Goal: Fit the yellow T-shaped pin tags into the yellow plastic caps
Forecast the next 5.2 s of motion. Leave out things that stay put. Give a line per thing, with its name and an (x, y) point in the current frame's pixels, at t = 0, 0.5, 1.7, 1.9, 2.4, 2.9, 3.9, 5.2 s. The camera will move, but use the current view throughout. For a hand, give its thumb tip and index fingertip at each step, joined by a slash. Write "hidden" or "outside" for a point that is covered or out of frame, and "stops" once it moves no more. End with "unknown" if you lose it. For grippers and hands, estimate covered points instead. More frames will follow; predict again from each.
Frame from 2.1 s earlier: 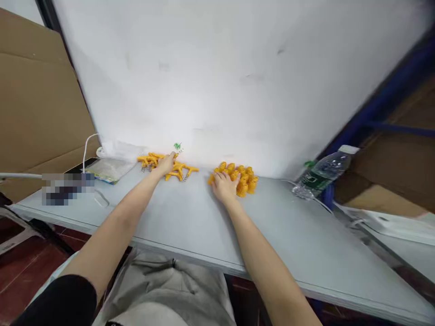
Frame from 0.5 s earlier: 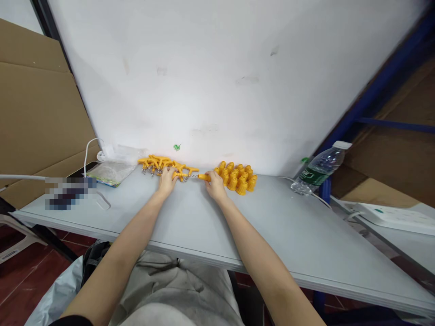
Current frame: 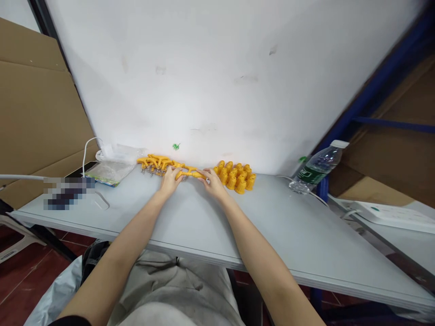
yellow T-shaped pin tag: (181, 175) (182, 174) (181, 175) (181, 175) (181, 175) (180, 175) (181, 175) (204, 155)
yellow plastic cap: (198, 176) (199, 174) (197, 175) (197, 176) (196, 175) (196, 175) (197, 176) (216, 164)
right hand: (199, 177)/(194, 171) (200, 177)/(204, 174) (201, 174)/(200, 173) (201, 173)/(199, 175) (200, 170)/(201, 179) (198, 175)/(197, 174) (201, 167)/(201, 181) (219, 160)/(218, 164)

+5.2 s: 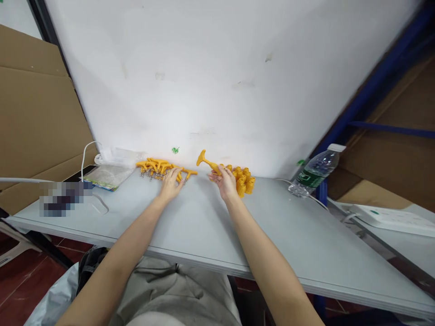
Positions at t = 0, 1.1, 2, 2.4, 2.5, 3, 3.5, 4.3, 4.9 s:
yellow T-shaped pin tag: (203, 158) (213, 172) stops
yellow plastic cap: (215, 168) (217, 178) stops
yellow plastic cap: (231, 186) (231, 186) (232, 188) (231, 195) (222, 192) (208, 184) (209, 184) (204, 184) (201, 182)
left hand: (182, 179)/(183, 169) (183, 184)/(186, 179) (182, 188)/(186, 183) (180, 189)/(186, 182) (179, 185)/(185, 180) (177, 176)/(181, 174) (177, 175)/(180, 174) unknown
right hand: (217, 164)/(217, 168) (213, 181)/(211, 176) (237, 175)/(239, 172) (225, 185)/(224, 180) (219, 188)/(218, 184) (202, 187)/(207, 189) (206, 186)/(206, 183) (204, 187)/(202, 180) (202, 185)/(199, 177)

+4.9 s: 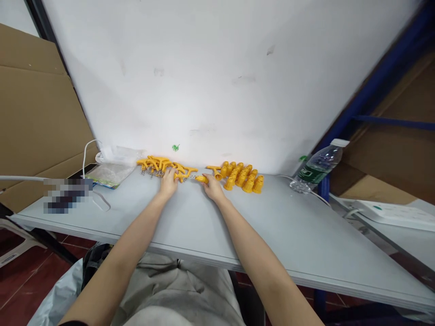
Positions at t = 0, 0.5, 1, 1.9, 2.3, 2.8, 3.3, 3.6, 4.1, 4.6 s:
left hand: (175, 178)/(178, 174) (178, 179)/(181, 174) (178, 178)/(181, 173) (181, 180)/(183, 174) stops
right hand: (202, 183)/(200, 175) (202, 182)/(197, 175) (199, 179)/(200, 177) (202, 170)/(205, 182) (201, 172)/(200, 173) (199, 176)/(199, 173) (200, 178)/(199, 172) (200, 177)/(199, 176) (199, 174)/(201, 180) (199, 172)/(203, 183)

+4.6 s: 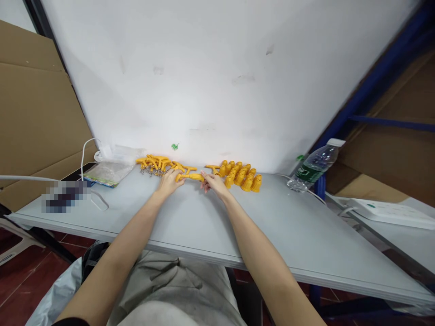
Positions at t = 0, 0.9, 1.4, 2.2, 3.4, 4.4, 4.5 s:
yellow T-shaped pin tag: (181, 177) (183, 174) (208, 164) stops
yellow plastic cap: (196, 177) (201, 175) (211, 171) stops
yellow T-shaped pin tag: (190, 168) (190, 168) (190, 168) (190, 168) (180, 161) (178, 170) (178, 170)
yellow plastic cap: (229, 181) (229, 181) (229, 181) (226, 183) (207, 182) (203, 178) (202, 178)
left hand: (183, 179)/(182, 174) (185, 179)/(184, 167) (181, 177)/(183, 168) (181, 177)/(185, 176) (185, 162)/(183, 162) (177, 165)/(174, 170) (179, 167)/(176, 172)
right hand: (199, 170)/(202, 181) (203, 169)/(202, 174) (209, 174)/(207, 169) (223, 181)/(222, 178) (200, 186)/(204, 186) (204, 182)/(202, 176) (203, 182)/(201, 176)

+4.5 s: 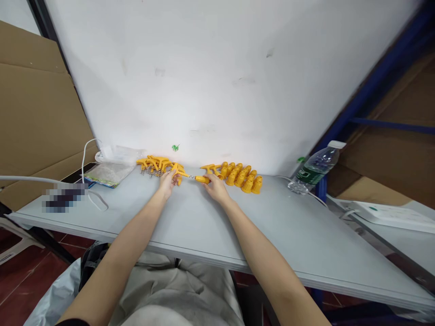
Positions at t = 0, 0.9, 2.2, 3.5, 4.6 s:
left hand: (180, 168)/(177, 173) (185, 181)/(183, 167) (187, 181)/(185, 169) (184, 179)/(185, 168) (186, 177)/(182, 175)
right hand: (203, 183)/(201, 177) (203, 180)/(202, 173) (206, 167)/(211, 179) (204, 170)/(205, 177) (201, 177)/(202, 180)

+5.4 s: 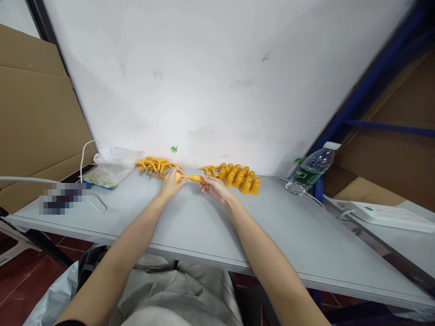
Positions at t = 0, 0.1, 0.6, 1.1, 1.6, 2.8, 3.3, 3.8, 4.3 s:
yellow T-shaped pin tag: (180, 177) (180, 176) (202, 167) stops
yellow plastic cap: (196, 178) (194, 179) (205, 175) (203, 175) (203, 175) (203, 175) hidden hidden hidden
yellow T-shaped pin tag: hidden hidden hidden hidden (175, 180) (171, 171) (180, 172) (183, 175) (183, 176)
yellow plastic cap: (222, 174) (222, 174) (222, 174) (220, 174) (214, 188) (198, 181) (198, 179) (201, 175) (202, 179)
left hand: (185, 177)/(182, 172) (184, 175)/(180, 167) (180, 173)/(179, 167) (180, 174)/(181, 169) (170, 180)/(175, 175) (176, 165)/(176, 168) (175, 166)/(184, 170) (183, 178)/(185, 167) (181, 181)/(187, 172)
right hand: (199, 175)/(201, 180) (198, 177)/(200, 178) (204, 176)/(197, 171) (211, 174)/(216, 164) (213, 184)/(212, 180) (199, 185)/(196, 179) (198, 182)/(195, 176) (199, 177)/(203, 171) (206, 171)/(207, 186)

